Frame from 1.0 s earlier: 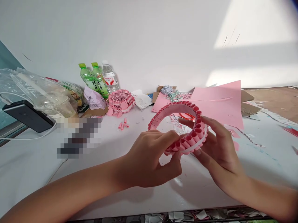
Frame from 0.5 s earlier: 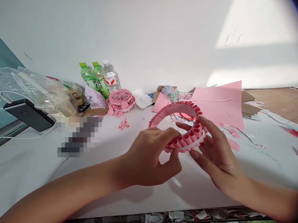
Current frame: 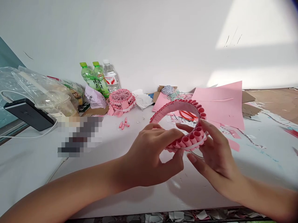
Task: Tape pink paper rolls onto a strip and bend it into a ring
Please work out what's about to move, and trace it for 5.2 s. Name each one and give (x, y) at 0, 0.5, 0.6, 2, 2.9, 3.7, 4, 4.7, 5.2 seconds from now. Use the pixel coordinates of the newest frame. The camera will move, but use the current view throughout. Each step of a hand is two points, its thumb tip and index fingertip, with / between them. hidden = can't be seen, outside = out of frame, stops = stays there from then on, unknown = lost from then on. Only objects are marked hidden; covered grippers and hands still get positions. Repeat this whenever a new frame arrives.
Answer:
ring of pink paper rolls: (179, 126) (180, 128) (180, 128) (177, 127) (178, 127) (152, 130) (153, 127) stops
roll of white tape: (198, 152) (198, 152) (198, 152) (198, 152) (198, 152) (195, 142) (194, 143) (187, 127) (180, 134)
left hand: (178, 150)/(185, 148) (176, 154)/(190, 148) (177, 154)/(189, 150) (180, 153)/(180, 154) (172, 156)/(176, 155) (167, 143)/(158, 145) (166, 140)/(160, 140) (164, 128)/(172, 128) (172, 127)/(177, 145)
right hand: (190, 155)/(200, 123) (189, 159)/(196, 128) (189, 160)/(196, 129) (188, 157)/(196, 127) (190, 157)/(198, 125) (191, 146)/(198, 154) (192, 148)/(195, 155) (189, 141)/(189, 145) (183, 142)/(174, 135)

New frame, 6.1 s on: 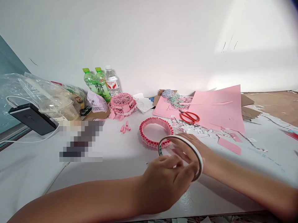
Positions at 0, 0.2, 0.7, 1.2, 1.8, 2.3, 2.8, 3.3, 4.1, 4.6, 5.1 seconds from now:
ring of pink paper rolls: (156, 132) (156, 132) (168, 123) (183, 142) (190, 150) (185, 144) (177, 133) (166, 131) stops
roll of white tape: (180, 158) (159, 129) (139, 108) (169, 135) (153, 125) (161, 137) (161, 136) (167, 146) (167, 151) (169, 152) (167, 147)
left hand: (190, 176)/(203, 163) (172, 142)/(183, 117) (156, 116)/(155, 102) (182, 149)/(183, 134) (169, 130)/(165, 111) (191, 167)/(176, 117) (185, 160)/(180, 126) (186, 170)/(196, 164) (185, 171)/(185, 176) (189, 171)/(183, 179) (183, 162)/(182, 171)
right hand: (177, 147)/(167, 141) (182, 140)/(174, 140) (193, 137)/(185, 126) (196, 143)/(186, 131) (192, 124)/(185, 121) (187, 125)/(184, 120) (186, 139)/(178, 136) (179, 143)/(169, 141) (194, 159)/(181, 160) (191, 157)/(187, 161) (193, 152)/(186, 153)

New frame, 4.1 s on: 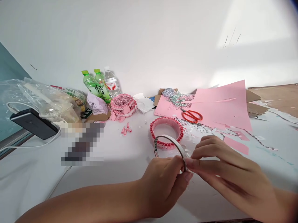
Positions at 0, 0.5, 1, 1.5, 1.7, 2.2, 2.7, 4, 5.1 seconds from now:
roll of white tape: (170, 155) (172, 156) (170, 150) (163, 139) (156, 133) (162, 136) (166, 142) (158, 129) (164, 136)
left hand: (190, 177)/(190, 182) (194, 177)/(188, 186) (187, 166)/(186, 177) (180, 151)/(179, 158) (172, 142)/(175, 146) (179, 149)/(174, 157) (185, 157)/(175, 164) (170, 140)/(171, 142) (177, 146)/(175, 148)
right hand: (199, 164)/(185, 166) (196, 161)/(193, 167) (198, 156)/(191, 157) (211, 144)/(206, 147) (216, 141)/(216, 145) (193, 145)/(181, 147) (195, 144)/(181, 132) (204, 134)/(200, 133) (195, 144)/(190, 150)

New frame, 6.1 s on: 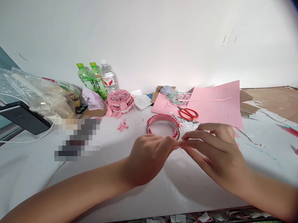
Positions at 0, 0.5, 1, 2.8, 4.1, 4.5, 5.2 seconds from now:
ring of pink paper rolls: (163, 128) (163, 128) (163, 128) (168, 122) (162, 113) (162, 113) (155, 110)
roll of white tape: (163, 132) (172, 133) (159, 124) (143, 141) stops
strip of white tape: hidden (181, 144) (188, 130) (191, 145) (172, 155) (172, 155) (173, 161)
left hand: (177, 146)/(177, 147) (177, 142)/(171, 142) (153, 106)/(151, 105) (172, 127)/(177, 130) (162, 134)/(178, 132) (167, 134)/(178, 135) (166, 141)/(183, 140)
right hand: (186, 142)/(181, 145) (188, 142)/(185, 148) (192, 139)/(182, 135) (201, 151)/(191, 150) (212, 159)/(178, 141) (211, 158)/(174, 140) (222, 166)/(175, 147)

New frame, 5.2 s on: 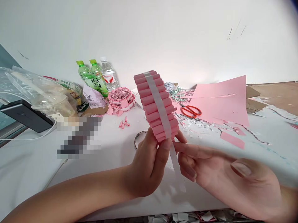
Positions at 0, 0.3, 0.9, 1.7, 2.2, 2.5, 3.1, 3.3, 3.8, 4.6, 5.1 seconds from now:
ring of pink paper rolls: (156, 107) (156, 104) (158, 118) (162, 127) (164, 131) (165, 133) (165, 135) (166, 137) (164, 135) (169, 141) (178, 135)
strip of white tape: (175, 161) (175, 163) (172, 148) (171, 147) (171, 146) (171, 146) (172, 146) (173, 148) (171, 146) (174, 147) (186, 135)
left hand: (168, 140)/(186, 139) (168, 142)/(190, 141) (160, 120)/(175, 120) (165, 126)/(179, 133) (169, 126)/(181, 133) (170, 126)/(182, 134) (168, 129)/(178, 135) (168, 129)/(180, 140) (168, 130)/(178, 139) (165, 119)/(187, 134) (194, 152)/(198, 148)
right hand: (229, 167)/(178, 146) (243, 176)/(178, 144) (177, 162)/(181, 171) (173, 167)/(181, 175) (173, 161)/(181, 173) (173, 159)/(180, 172) (173, 161)/(182, 170) (174, 160)/(189, 171) (172, 159)/(182, 171) (177, 160)/(178, 166) (190, 155)/(183, 159)

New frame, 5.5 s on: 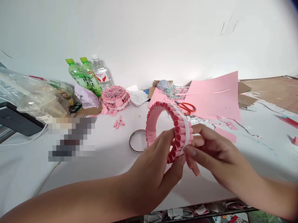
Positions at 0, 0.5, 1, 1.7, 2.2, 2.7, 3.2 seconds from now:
strip of white tape: (187, 133) (188, 134) (193, 133) (196, 134) (193, 132) (190, 132) (191, 130)
left hand: (184, 157)/(191, 148) (184, 159)/(198, 147) (180, 160)/(194, 147) (178, 159)/(198, 138) (178, 158)/(198, 134) (173, 156)/(193, 134) (172, 159)/(191, 138)
right hand: (184, 146)/(182, 146) (184, 149)/(184, 152) (184, 150)/(180, 150) (186, 149)/(179, 154) (185, 148)/(181, 157) (184, 146)/(180, 157) (188, 143)/(188, 164)

